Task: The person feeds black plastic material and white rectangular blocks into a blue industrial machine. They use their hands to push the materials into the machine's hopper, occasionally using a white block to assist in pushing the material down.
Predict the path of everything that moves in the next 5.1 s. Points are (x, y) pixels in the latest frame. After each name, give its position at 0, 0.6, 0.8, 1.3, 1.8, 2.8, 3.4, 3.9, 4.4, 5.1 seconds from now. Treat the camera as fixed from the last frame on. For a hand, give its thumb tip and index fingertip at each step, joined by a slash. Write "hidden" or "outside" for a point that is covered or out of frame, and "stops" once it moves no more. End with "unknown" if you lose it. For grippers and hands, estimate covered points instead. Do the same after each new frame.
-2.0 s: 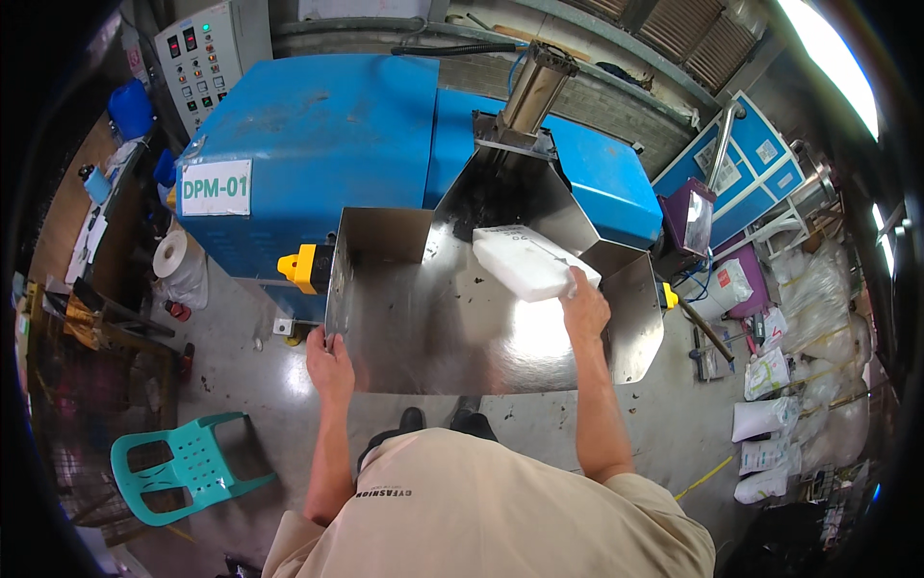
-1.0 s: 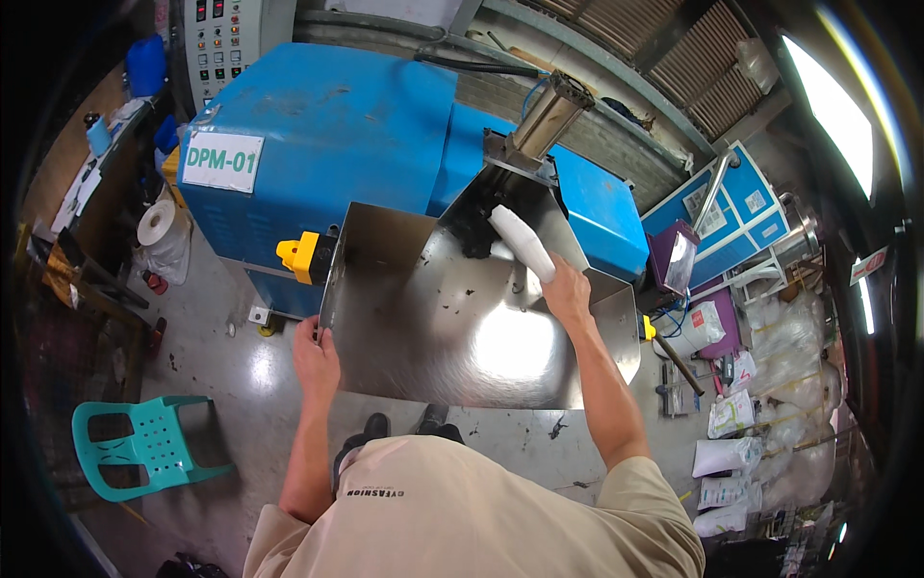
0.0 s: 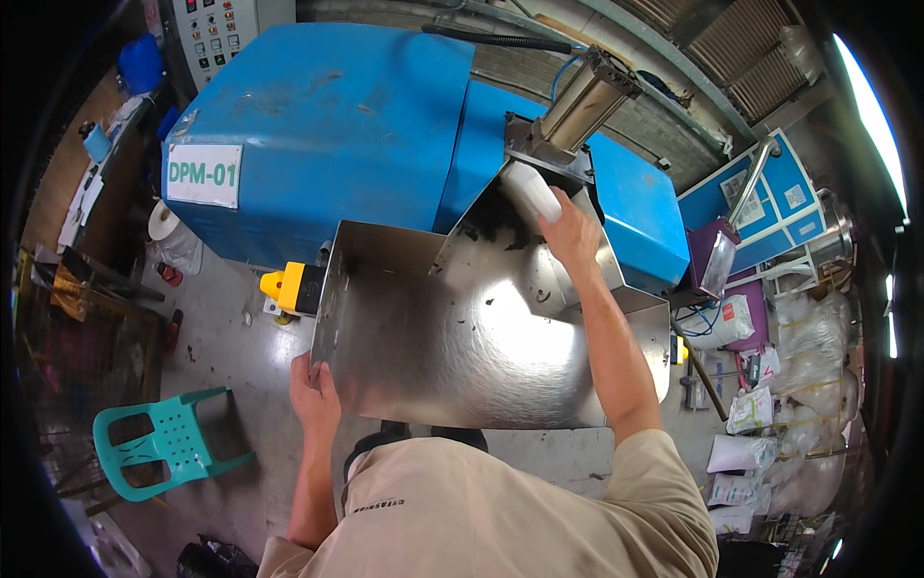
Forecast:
white foam block with handwriting: (530, 194) (549, 190) (526, 271) (525, 236) (538, 236) (541, 317) (395, 87) (373, 103) (373, 103) hidden
left hand: (321, 368)/(312, 352) (326, 360)/(316, 344) (324, 361)/(318, 347) (318, 371)/(309, 356) (321, 367)/(311, 350) (325, 364)/(320, 351) (323, 353)/(318, 338) (320, 358)/(304, 343) (302, 325)/(290, 308) (395, 435)/(365, 419)
right hand: (542, 218)/(554, 188) (563, 226)/(573, 194) (542, 304)/(533, 269) (536, 266)/(533, 231) (565, 267)/(544, 235) (563, 357)/(573, 332) (422, 165)/(432, 112) (470, 421)/(471, 407) (508, 491)/(513, 484) outside

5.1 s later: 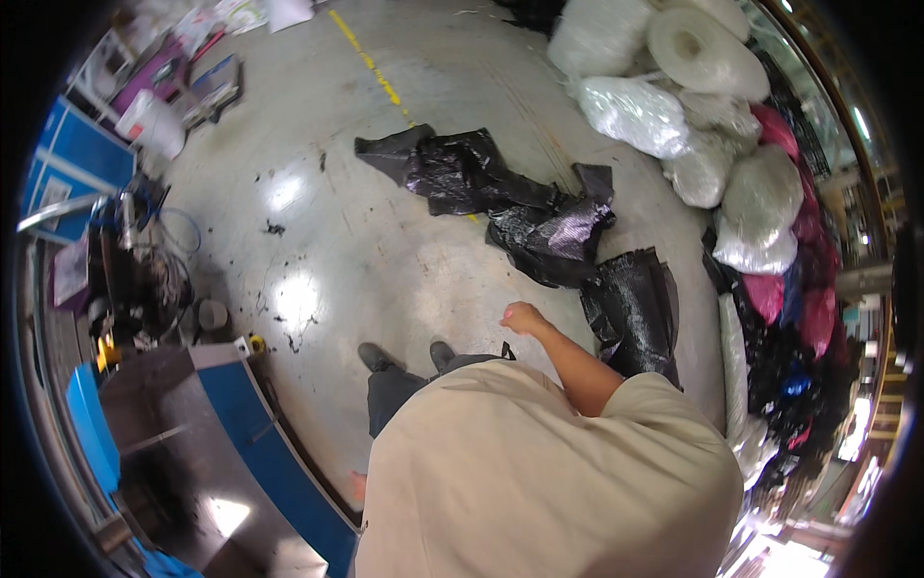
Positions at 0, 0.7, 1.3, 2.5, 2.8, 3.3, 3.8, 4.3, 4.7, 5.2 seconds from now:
black bubble wrap sheet: (498, 195) (498, 195) (498, 195) (475, 175) (467, 176) (383, 196) (338, 214) (345, 193) (406, 247) (236, 380)
left hand: (340, 467)/(353, 484) (291, 294)/(273, 305) (354, 281)/(346, 293) (379, 223)/(374, 233) (386, 228)/(369, 227) (381, 212)/(382, 194) (292, 193)/(298, 170) (251, 270)/(222, 204) (491, 388)/(498, 330) unknown
right hand: (498, 327)/(505, 323) (497, 320)/(499, 323) (475, 224)/(484, 223) (479, 162)/(476, 157) (482, 172)/(475, 161) (450, 208)/(440, 183) (446, 231)/(452, 184) (446, 275)/(432, 222) (436, 243)/(424, 216) (308, 278)/(294, 242)

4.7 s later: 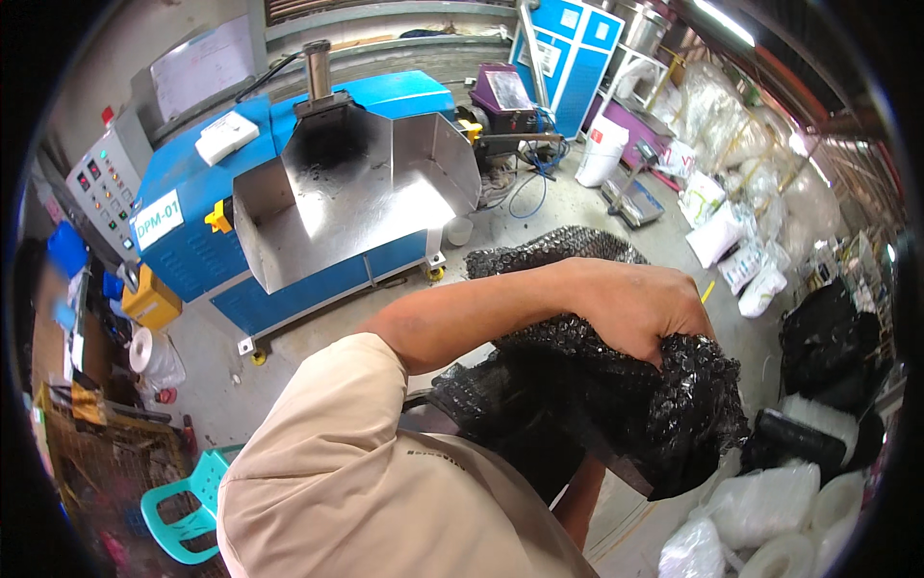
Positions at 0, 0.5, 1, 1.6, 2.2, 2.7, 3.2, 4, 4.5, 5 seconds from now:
black bubble wrap sheet: (592, 383) (523, 257) (392, 168) (421, 193) (403, 186) (400, 173) (408, 174) (381, 161) (380, 181) (383, 185)
left hand: (661, 372)/(686, 363) (431, 127)/(465, 106) (315, 206)/(306, 202) (345, 234)/(325, 223) (362, 226)/(324, 208) (365, 222)/(328, 200) (361, 232)/(323, 214) (268, 257)/(252, 250) (273, 262)/(246, 261) (269, 264)/(245, 262)
right hand: (580, 413)/(599, 400) (567, 314)/(590, 302) (376, 178)/(386, 162) (342, 195)/(350, 179) (351, 206)/(358, 188) (371, 202)/(375, 181) (372, 210)/(378, 185) (354, 133)/(369, 115) (338, 154)/(351, 133) (338, 159)/(335, 142)

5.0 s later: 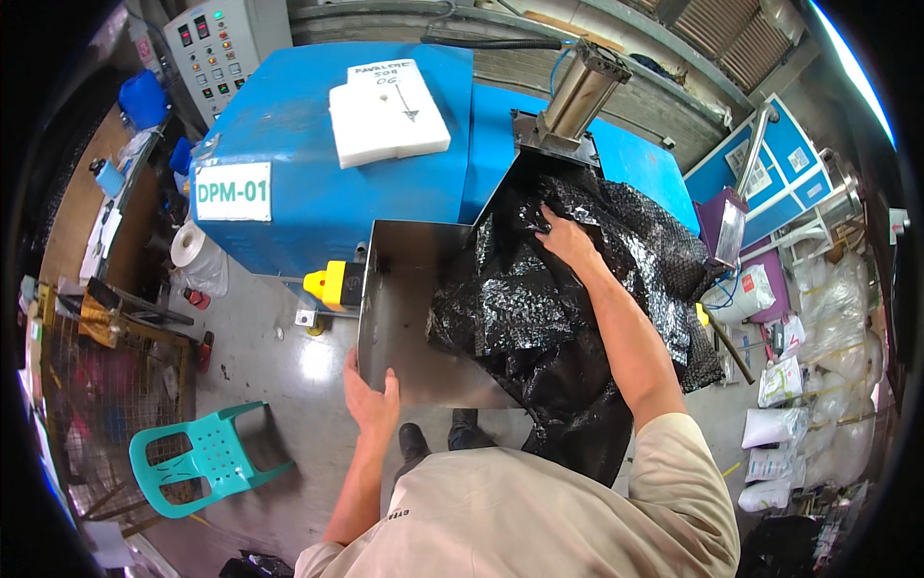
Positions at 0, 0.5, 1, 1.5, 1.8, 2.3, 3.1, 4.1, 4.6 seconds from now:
black bubble wrap sheet: (570, 303) (570, 288) (571, 300) (572, 295) (571, 286) (572, 286) (569, 281) (572, 297) (557, 342)
left hand: (389, 373)/(354, 350) (378, 369)/(348, 359) (384, 367)/(354, 353) (378, 377)/(348, 365) (377, 382)/(344, 370) (377, 376)/(343, 363) (374, 380)/(346, 370) (366, 365)/(353, 349) (367, 363)/(356, 344)
right hand: (537, 236)/(544, 203) (516, 239)/(520, 207) (563, 233)/(559, 206) (526, 225)/(529, 205) (520, 223)/(522, 216) (517, 224)/(520, 222) (513, 247)/(520, 246) (528, 290)/(546, 271) (537, 391)/(558, 357)

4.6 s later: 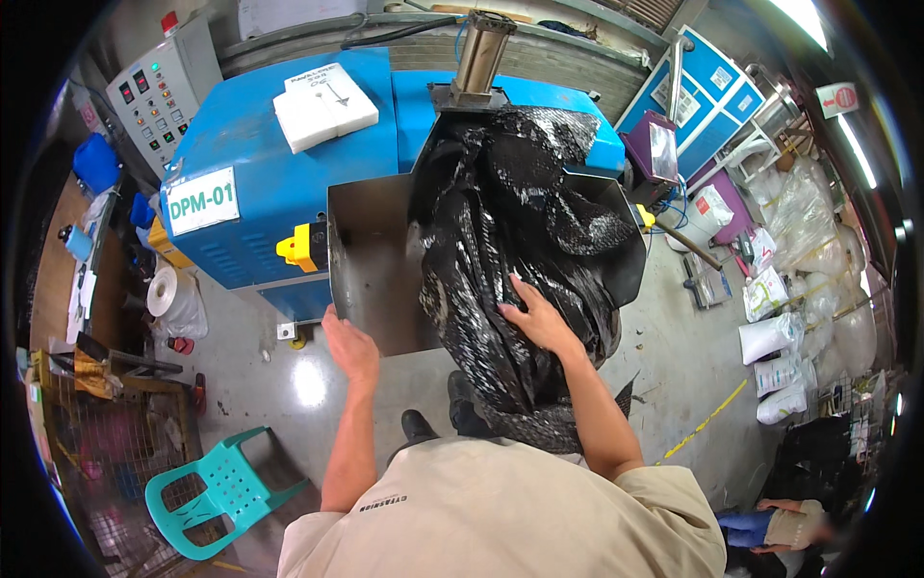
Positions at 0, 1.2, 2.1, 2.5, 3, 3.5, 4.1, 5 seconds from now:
black bubble wrap sheet: (513, 260) (486, 265) (470, 258) (470, 264) (470, 264) (474, 256) (495, 254) (498, 242)
left hand: (346, 321)/(333, 305) (408, 340)/(385, 319) (400, 340)/(383, 322) (409, 340)/(396, 328) (415, 342)/(394, 321) (426, 349)/(404, 323) (429, 351)/(404, 326) (462, 316)/(413, 288)
right hand: (506, 308)/(518, 277) (535, 343)/(559, 321) (510, 355)/(538, 330) (510, 355)/(538, 331) (505, 355)/(532, 330) (503, 355)/(531, 327) (505, 356)/(533, 329) (535, 336)/(567, 337)

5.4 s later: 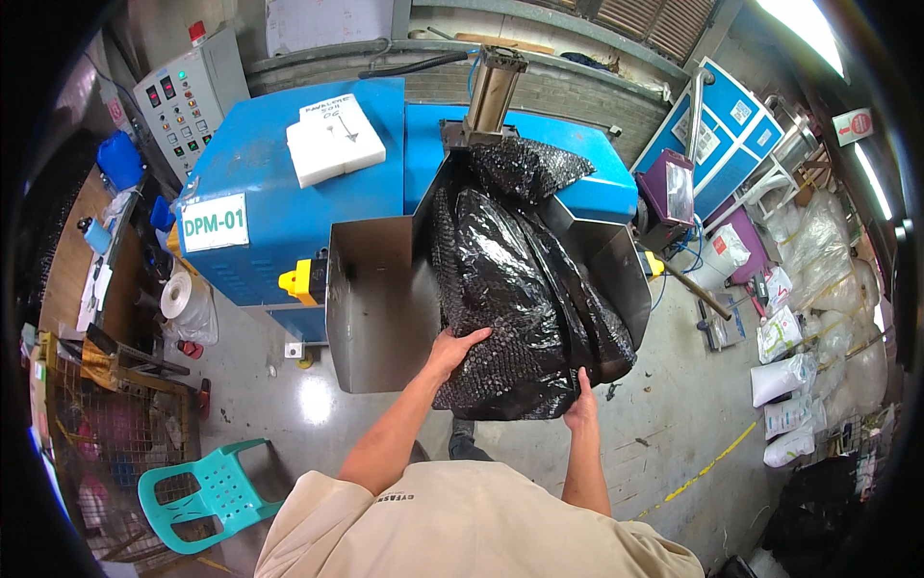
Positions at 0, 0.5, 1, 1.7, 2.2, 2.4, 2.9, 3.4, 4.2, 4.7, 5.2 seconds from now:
black bubble wrap sheet: (520, 282) (549, 260) (526, 255) (525, 247) (523, 237) (525, 232) (519, 219) (513, 222) (498, 288) (508, 301) (502, 291)
left hand: (488, 331)/(468, 326) (489, 265)/(493, 271) (449, 257)/(456, 267) (447, 276)/(429, 246) (470, 265)/(456, 224) (471, 265)/(459, 219) (475, 248)/(463, 210) (472, 241)/(463, 213) (422, 290)/(415, 285) (416, 317)/(409, 311) (411, 307)/(410, 304)
right hand: (583, 369)/(571, 366) (632, 312)/(624, 304) (583, 294)/(589, 282) (533, 290)/(538, 278) (518, 284)/(514, 274) (518, 277)/(511, 266) (511, 247)/(511, 247) (504, 240)/(506, 234) (514, 376)/(518, 367) (538, 410)/(540, 414) (560, 366)/(572, 347)

